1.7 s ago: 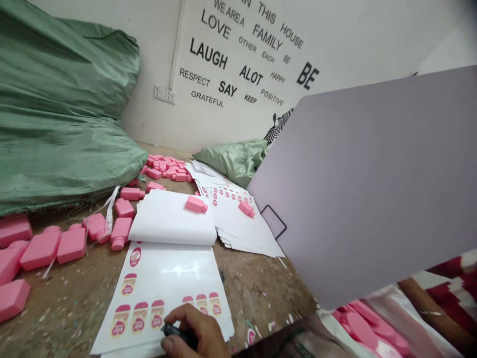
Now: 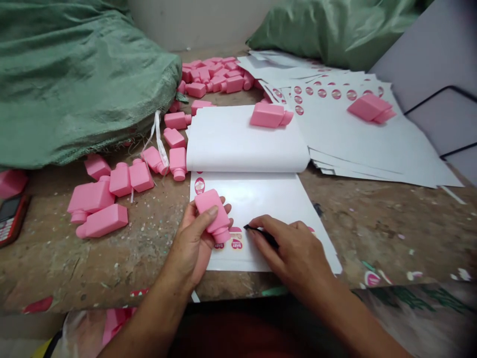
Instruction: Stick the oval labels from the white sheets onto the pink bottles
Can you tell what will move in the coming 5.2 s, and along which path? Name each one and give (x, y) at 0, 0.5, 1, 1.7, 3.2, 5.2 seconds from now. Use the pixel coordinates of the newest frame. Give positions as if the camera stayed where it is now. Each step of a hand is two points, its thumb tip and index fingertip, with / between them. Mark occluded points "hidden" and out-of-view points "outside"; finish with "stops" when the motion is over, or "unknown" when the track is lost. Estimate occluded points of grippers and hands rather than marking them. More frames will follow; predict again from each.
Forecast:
black craft knife: (262, 235) (260, 234) (259, 234) (260, 235) (302, 250) (247, 242)
pink plastic bottle: (213, 215) (215, 216) (216, 216) (214, 216) (255, 262) hidden
pink and cream label: (236, 239) (236, 239) (236, 239) (236, 239) (265, 262) hidden
left hand: (216, 206)/(211, 196) (220, 208)/(213, 197) (220, 207)/(213, 196) (217, 207)/(211, 197) (226, 222)/(247, 219) (118, 220)/(118, 198)
right hand: (255, 228)/(250, 229) (253, 226)/(249, 231) (249, 229)/(245, 231) (252, 227)/(248, 229) (278, 249)/(286, 228) (237, 238)/(229, 235)

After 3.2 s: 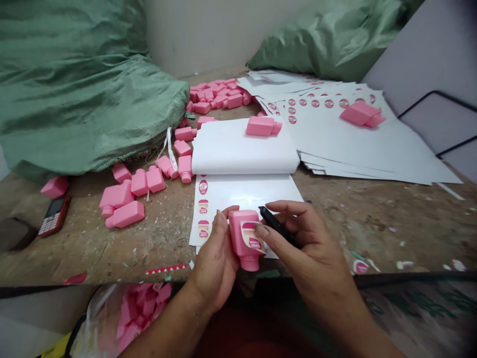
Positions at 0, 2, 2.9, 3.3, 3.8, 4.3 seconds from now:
black craft knife: (277, 225) (243, 230) (239, 224) (239, 224) (234, 242) (257, 225)
pink plastic bottle: (127, 215) (137, 208) (198, 208) (199, 208) (195, 206) (221, 234)
pink and cream label: hidden (218, 229) (218, 229) (218, 229) (218, 229) (230, 236)
left hand: (221, 208)/(240, 208) (139, 213)/(139, 196) (202, 201)/(200, 195) (201, 202)/(200, 195) (196, 198)/(198, 192) (212, 212)/(222, 209)
right hand: (259, 224)/(266, 210) (233, 226)/(229, 225) (231, 219)/(231, 222) (230, 219)/(231, 222) (226, 239)/(220, 227) (236, 226)/(243, 221)

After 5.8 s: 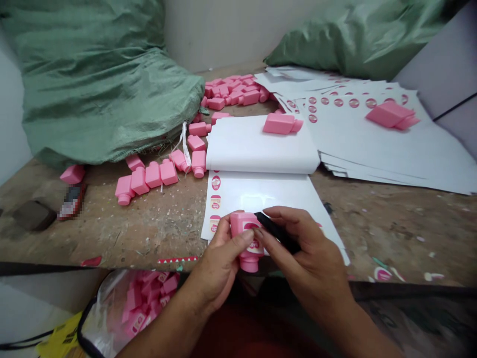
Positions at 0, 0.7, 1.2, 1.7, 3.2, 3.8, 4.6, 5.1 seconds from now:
black craft knife: (276, 231) (281, 226) (266, 228) (252, 224) (233, 234) (264, 221) (275, 227) (268, 230)
pink plastic bottle: (245, 240) (247, 258) hidden hidden hidden hidden hidden hidden
pink plastic bottle: (124, 189) (124, 189) (124, 189) hidden (198, 197) (226, 229) (243, 236) (238, 234)
pink and cream label: (253, 238) (247, 253) hidden hidden hidden hidden hidden hidden
pink and cream label: (215, 224) (215, 224) (215, 224) (215, 224) (215, 224) (243, 231) (250, 235) (247, 234)
left hand: (252, 227)/(251, 218) (267, 279)/(244, 224) (120, 268)/(122, 239) unknown
right hand: (260, 228)/(260, 215) (256, 222)/(259, 229) (248, 228)/(251, 230) (242, 217)/(238, 221) (227, 231)/(222, 217) (245, 223)/(252, 217) (254, 225)/(261, 218) (250, 224)/(253, 217)

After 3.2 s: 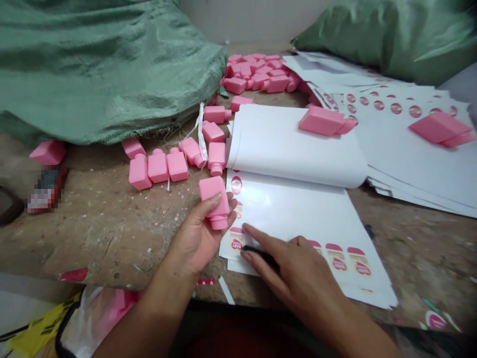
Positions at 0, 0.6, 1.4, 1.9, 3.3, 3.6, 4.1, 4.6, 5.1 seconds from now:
black craft knife: (261, 257) (353, 275) (369, 286) (341, 280) (295, 249) (294, 247) (336, 252) (283, 221) (262, 209)
pink plastic bottle: (215, 202) (266, 261) (301, 284) (286, 273) hidden hidden hidden hidden hidden
pink plastic bottle: (139, 172) (139, 172) (139, 172) (139, 172) (138, 170) (129, 172) (242, 244) (215, 192) (230, 183)
pink and cream label: (236, 240) (315, 286) (325, 293) (306, 279) hidden hidden hidden hidden hidden
left hand: (219, 196)/(222, 190) (283, 256)/(274, 232) (276, 244)/(308, 232) (311, 283)/(290, 240) (148, 174)/(128, 162) (133, 180)/(106, 160) (253, 219)/(237, 199) (224, 181)/(222, 166) (240, 173)/(228, 160)
right hand: (253, 253)/(243, 231) (314, 271)/(326, 263) (326, 274)/(342, 267) (312, 267)/(314, 255) (294, 253)/(285, 254) (280, 239)/(276, 243) (318, 242)/(308, 240) (275, 215)/(265, 215) (256, 203)/(252, 205)

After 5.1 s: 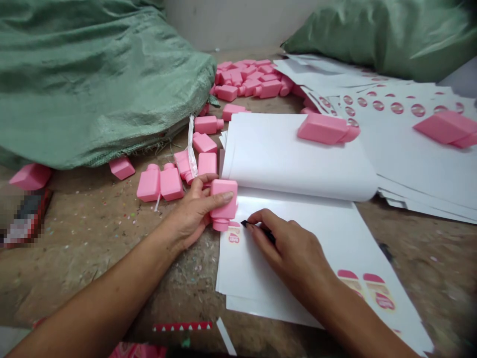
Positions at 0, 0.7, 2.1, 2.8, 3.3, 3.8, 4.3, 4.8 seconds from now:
black craft knife: (261, 232) (261, 231) (265, 234) (256, 248) (366, 305) outside outside outside
pink plastic bottle: (224, 203) (224, 205) (223, 204) (223, 203) (235, 247) outside outside outside
pink and cream label: (234, 234) (234, 234) (234, 234) (234, 234) (322, 328) outside outside outside
left hand: (233, 194)/(219, 177) (235, 196)/(229, 182) (235, 192)/(225, 183) (230, 190)/(225, 183) (249, 228)/(240, 213) (262, 279)/(290, 266) (274, 293)/(297, 277) (277, 292)/(297, 277)
right hand: (253, 225)/(250, 226) (253, 225)/(251, 229) (254, 227)/(251, 229) (244, 245)/(242, 221) (310, 298)/(322, 307) outside/(368, 343) (359, 356)/(368, 348) (356, 354)/(355, 340)

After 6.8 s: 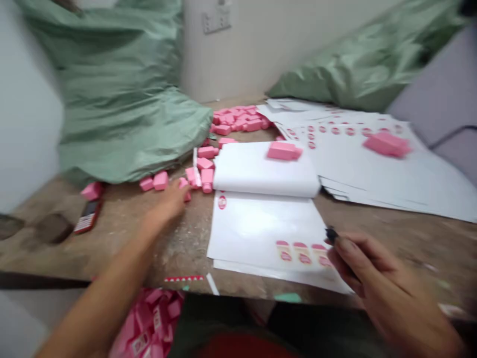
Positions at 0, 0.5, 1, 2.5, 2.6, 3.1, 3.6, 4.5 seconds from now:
black craft knife: hidden (331, 260) (319, 255) (316, 253) (315, 253) (320, 251) (314, 251) (354, 280)
pink plastic bottle: (184, 189) (202, 193) (255, 238) stops
left hand: (191, 202)/(195, 189) (204, 189)/(204, 186) (274, 230)/(262, 224) (261, 222)/(259, 218) stops

